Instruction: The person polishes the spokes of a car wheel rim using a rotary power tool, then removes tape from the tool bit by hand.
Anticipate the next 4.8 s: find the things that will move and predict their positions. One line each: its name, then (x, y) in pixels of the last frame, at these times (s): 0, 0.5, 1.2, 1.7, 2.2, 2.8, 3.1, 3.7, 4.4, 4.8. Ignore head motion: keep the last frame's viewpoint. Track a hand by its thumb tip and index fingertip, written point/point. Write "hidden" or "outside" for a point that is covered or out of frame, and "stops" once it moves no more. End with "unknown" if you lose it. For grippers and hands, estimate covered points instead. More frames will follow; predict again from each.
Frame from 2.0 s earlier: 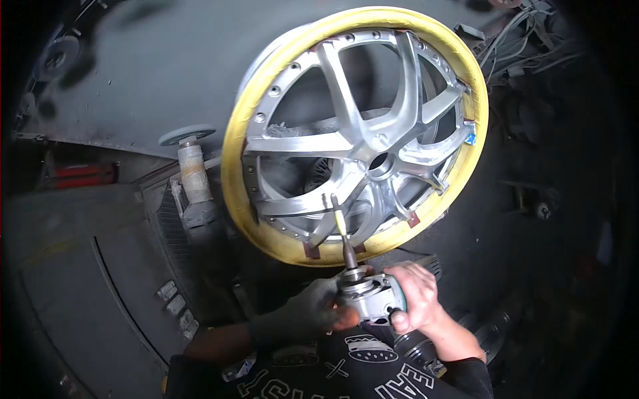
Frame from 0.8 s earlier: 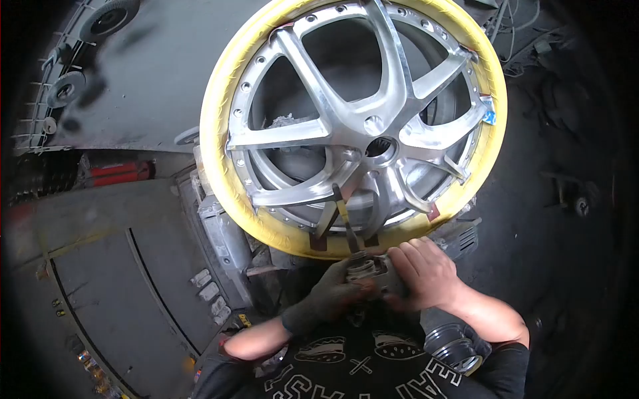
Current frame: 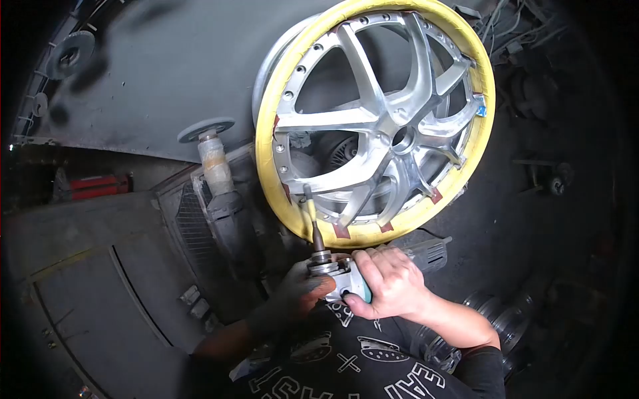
teal and silver angle grinder with polishing bit: (353, 280) (397, 267) (454, 202) (445, 224) (400, 263) (328, 273) (403, 262) (454, 212) (436, 230) (407, 258)
left hand: (333, 282)/(346, 261) (373, 270)/(375, 257) (441, 233)/(436, 215) (422, 239)/(421, 225) (372, 258)/(389, 248) (293, 269)/(325, 256) (370, 261)/(386, 246) (396, 220)/(424, 218) (391, 230)/(417, 222) (385, 257)/(393, 246)
right hand: (347, 297)/(360, 254) (389, 286)/(400, 239) (463, 213)/(459, 175) (444, 236)/(444, 197) (391, 276)/(407, 235) (313, 286)/(341, 246) (395, 301)/(410, 222) (466, 202)/(454, 172) (453, 219)/(439, 193) (430, 261)/(413, 221)

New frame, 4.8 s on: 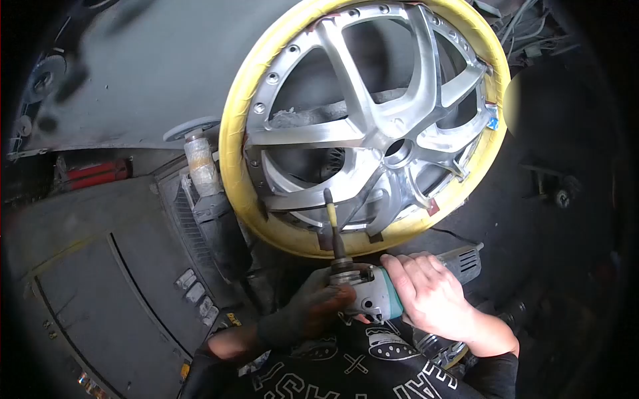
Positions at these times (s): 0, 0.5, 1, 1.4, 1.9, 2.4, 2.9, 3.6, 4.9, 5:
teal and silver angle grinder with polishing bit: (381, 292) (311, 304) (359, 301) (441, 249) (435, 251) (371, 299) (304, 307) (398, 305) (353, 335) (352, 347)
left hand: (355, 294)/(370, 275) (274, 295)/(308, 281) (325, 303)/(351, 277) (412, 246)/(412, 235) (410, 253)/(419, 239) (342, 298)/(365, 279) (270, 300)/(297, 287) (366, 362)/(354, 312) (372, 343)/(356, 326) (371, 349)/(356, 334)
right hand: (408, 295)/(392, 256) (348, 309)/(326, 268) (386, 295)/(372, 253) (464, 243)/(449, 210) (455, 244)/(443, 216) (398, 301)/(388, 262) (335, 306)/(323, 274) (418, 320)/(390, 262) (393, 344)/(335, 344) (389, 350)/(335, 363)

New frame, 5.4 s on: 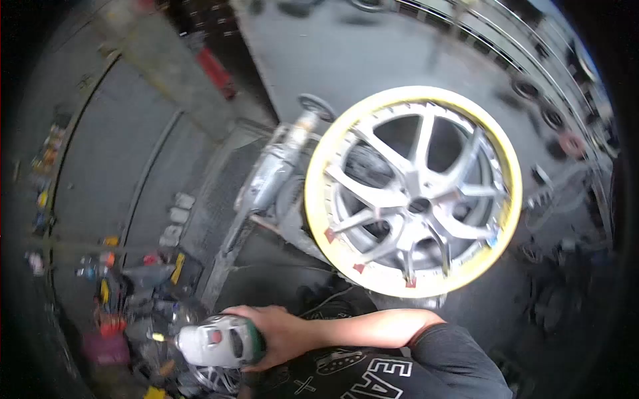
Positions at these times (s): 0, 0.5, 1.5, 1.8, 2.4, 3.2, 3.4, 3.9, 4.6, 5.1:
teal and silver angle grinder with polishing bit: (225, 342) (224, 338) (284, 285) (275, 273) (246, 200) (246, 193) (234, 228) (351, 274) (401, 262) (395, 258)
left hand: (275, 316)/(273, 304) (277, 318)/(275, 305) (327, 279)/(313, 273) (316, 272)/(303, 267) (281, 229)/(278, 225) (277, 233)/(274, 226) (292, 253)/(286, 239) (324, 291)/(336, 262) (374, 246)/(370, 261) (358, 243)/(369, 240)
right hand: (248, 367)/(224, 311) (238, 361)/(234, 315) (310, 297)/(287, 242) (304, 283)/(280, 234) (262, 203)/(266, 173) (253, 199)/(269, 172) (272, 253)/(255, 193) (376, 308)/(358, 233) (387, 274)/(414, 247) (390, 263)/(416, 239)

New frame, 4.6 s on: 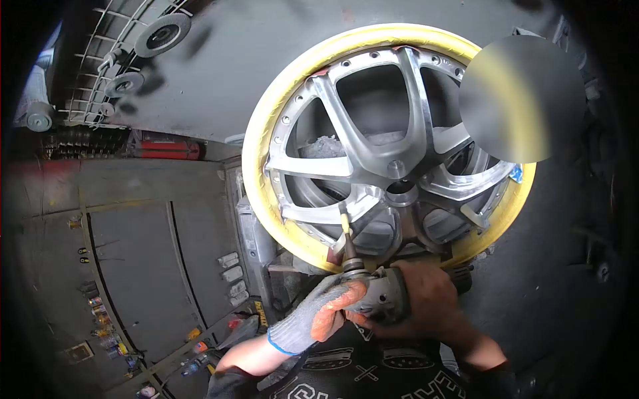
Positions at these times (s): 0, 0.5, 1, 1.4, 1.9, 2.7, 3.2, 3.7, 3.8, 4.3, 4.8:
teal and silver angle grinder with polishing bit: (387, 293) (386, 281) (365, 288) (312, 291) (291, 287) (383, 273) (378, 271) (329, 286) (309, 285) (304, 286) (383, 282)
left hand: (352, 287)/(355, 303) (345, 276)/(357, 263) (338, 303)/(350, 280) (285, 285)/(315, 281) (265, 269)/(299, 269) (334, 281)/(354, 271) (331, 268)/(363, 260) (300, 277)/(330, 277) (283, 267)/(315, 274) (279, 274)/(301, 272) (343, 275)/(360, 278)
right hand: (368, 322)/(397, 270) (370, 307)/(398, 254) (344, 313)/(382, 264) (295, 314)/(332, 271) (275, 305)/(312, 269) (372, 299)/(402, 246) (364, 299)/(397, 250) (316, 313)/(352, 262) (293, 308)/(332, 264) (279, 303)/(318, 260) (369, 307)/(398, 250)

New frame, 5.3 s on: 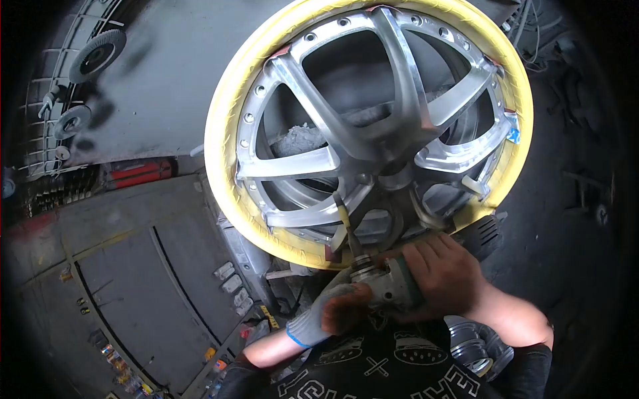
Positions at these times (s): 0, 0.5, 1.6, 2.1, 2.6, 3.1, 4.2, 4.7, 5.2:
teal and silver angle grinder with polishing bit: (395, 281) (359, 306) (354, 300) (391, 275) (343, 296) (275, 298) (384, 294) (301, 310) (263, 306)
left hand: (364, 258)/(335, 300) (332, 318)/(357, 283) (320, 290)/(347, 284) (351, 272)/(381, 259) (305, 285)/(343, 278) (246, 278)/(279, 272) (354, 296)/(377, 272) (275, 299)/(300, 288) (241, 286)/(264, 282)
right hand: (395, 308)/(408, 254) (358, 330)/(376, 278) (333, 329)/(372, 274) (386, 310)/(410, 242) (334, 327)/(360, 263) (262, 320)/(297, 282) (374, 320)/(393, 264) (287, 329)/(318, 287) (250, 324)/(284, 287)

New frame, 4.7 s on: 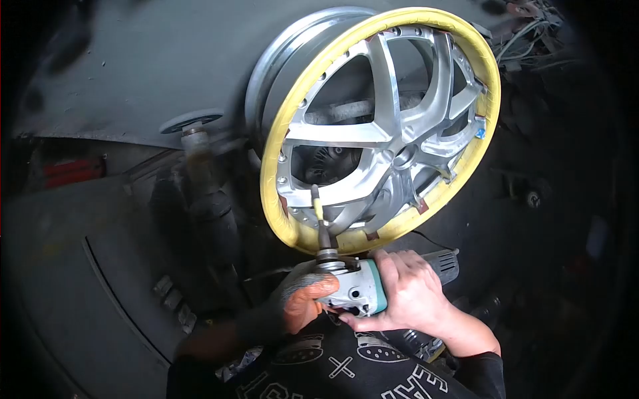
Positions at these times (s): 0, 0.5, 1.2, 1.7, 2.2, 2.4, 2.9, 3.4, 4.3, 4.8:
teal and silver angle grinder with polishing bit: (362, 287) (323, 296) (420, 254) (405, 263) (337, 288) (352, 293) (397, 301) (352, 369) outside (366, 361)
left hand: (330, 285)/(347, 267) (290, 278)/(312, 269) (394, 244)/(408, 239) (372, 260)/(387, 253) (300, 273)/(319, 269) (321, 280)/(336, 274) (391, 328)/(380, 280) (351, 376)/(323, 354) (326, 397)/outside (392, 358)/(379, 375)
right hand: (349, 314)/(379, 256) (303, 325)/(346, 265) (407, 285)/(425, 226) (396, 294)/(412, 231) (324, 320)/(357, 254) (327, 324)/(369, 260) (391, 329)/(395, 267) (397, 388)/(356, 348) (531, 110)/(529, 90) (485, 52)/(462, 31)

